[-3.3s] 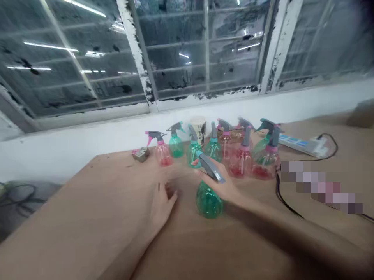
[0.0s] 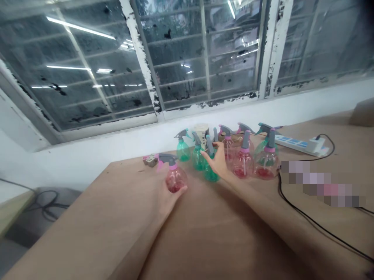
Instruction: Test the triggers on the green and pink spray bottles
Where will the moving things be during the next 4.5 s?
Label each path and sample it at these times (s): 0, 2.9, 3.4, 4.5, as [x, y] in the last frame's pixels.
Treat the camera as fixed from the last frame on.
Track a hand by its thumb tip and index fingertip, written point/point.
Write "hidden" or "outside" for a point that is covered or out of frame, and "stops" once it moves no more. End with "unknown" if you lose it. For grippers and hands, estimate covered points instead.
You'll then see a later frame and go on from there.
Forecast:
pink spray bottle: hidden [232, 188] [241, 187] [231, 187]
right hand: [204, 152]/[213, 144] [215, 168]/[213, 162] [225, 166]/[222, 160] [217, 170]/[214, 165]

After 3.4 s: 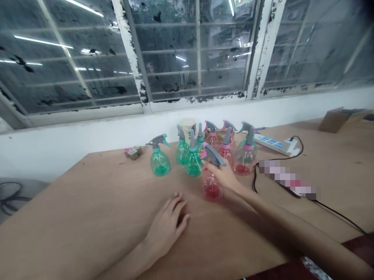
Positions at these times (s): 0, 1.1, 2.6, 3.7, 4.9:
pink spray bottle: [213, 181] [205, 184] [188, 185] stops
left hand: [187, 215]/[189, 204] [220, 237]/[225, 220] [223, 240]/[224, 223] stops
right hand: [204, 162]/[202, 156] [195, 165]/[194, 161] [175, 167]/[181, 167] [175, 168]/[174, 162] [175, 169]/[172, 157]

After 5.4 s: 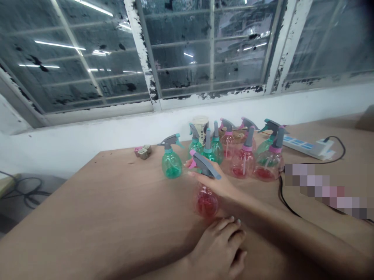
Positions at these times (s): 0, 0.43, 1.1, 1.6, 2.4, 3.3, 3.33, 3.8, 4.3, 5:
right hand: [191, 174]/[189, 167] [189, 174]/[196, 175] [190, 173]/[188, 157] [190, 174]/[189, 162] [190, 170]/[195, 171] [193, 172]/[190, 164] [193, 172]/[190, 165] [190, 172]/[197, 174] [191, 172]/[189, 161] [191, 173]/[188, 163]

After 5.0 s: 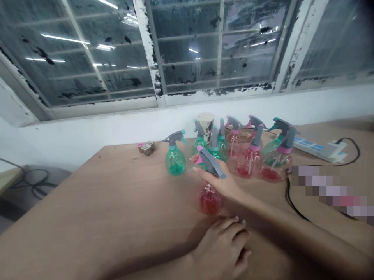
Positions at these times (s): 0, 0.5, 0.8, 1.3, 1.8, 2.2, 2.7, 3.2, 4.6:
pink spray bottle: [210, 191] [212, 193] [218, 196] [244, 184] [234, 171] [230, 166] [236, 151] stops
green spray bottle: [175, 156] [175, 156] [175, 156] [175, 156] [175, 156] [175, 156] [173, 154] [169, 165] [228, 199]
left hand: [253, 258]/[254, 237] [252, 257]/[253, 237] [252, 257]/[254, 237] [248, 253]/[253, 234] [236, 239]/[243, 226] [183, 181]/[179, 178] [182, 164]/[162, 152] [180, 176]/[160, 169] [175, 183]/[178, 179]
right hand: [196, 170]/[194, 160] [196, 168]/[203, 172] [202, 168]/[203, 169] [231, 158]/[233, 154] [226, 145]/[230, 148] [224, 141]/[227, 142] [226, 154]/[246, 135] [206, 194]/[211, 174] [213, 180]/[209, 158]

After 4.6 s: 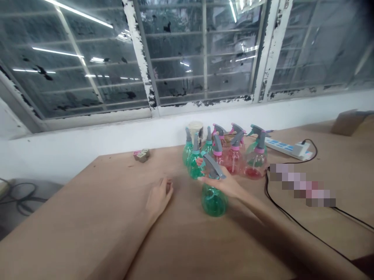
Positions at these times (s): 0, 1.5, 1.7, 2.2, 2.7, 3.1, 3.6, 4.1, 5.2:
left hand: [170, 187]/[172, 182] [180, 192]/[182, 191] [180, 191]/[182, 191] [180, 192]/[181, 191] [180, 193]/[182, 191] [181, 194]/[183, 191] [180, 193]/[180, 188] [181, 193]/[180, 187] [183, 195]/[182, 187]
right hand: [201, 179]/[198, 161] [210, 180]/[206, 166] [210, 180]/[206, 167] [210, 177]/[208, 173] [208, 178]/[208, 162] [208, 178]/[208, 163] [208, 177]/[209, 168] [208, 176]/[209, 167] [207, 178]/[209, 163]

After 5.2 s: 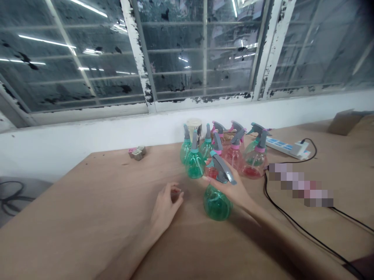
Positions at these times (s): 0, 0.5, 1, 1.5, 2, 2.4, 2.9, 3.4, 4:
right hand: [206, 178]/[208, 162] [206, 177]/[208, 167] [207, 179]/[206, 166] [206, 179]/[206, 164] [206, 180]/[207, 164] [206, 179]/[210, 172] [206, 181]/[206, 169] [206, 182]/[206, 167] [204, 179]/[205, 166]

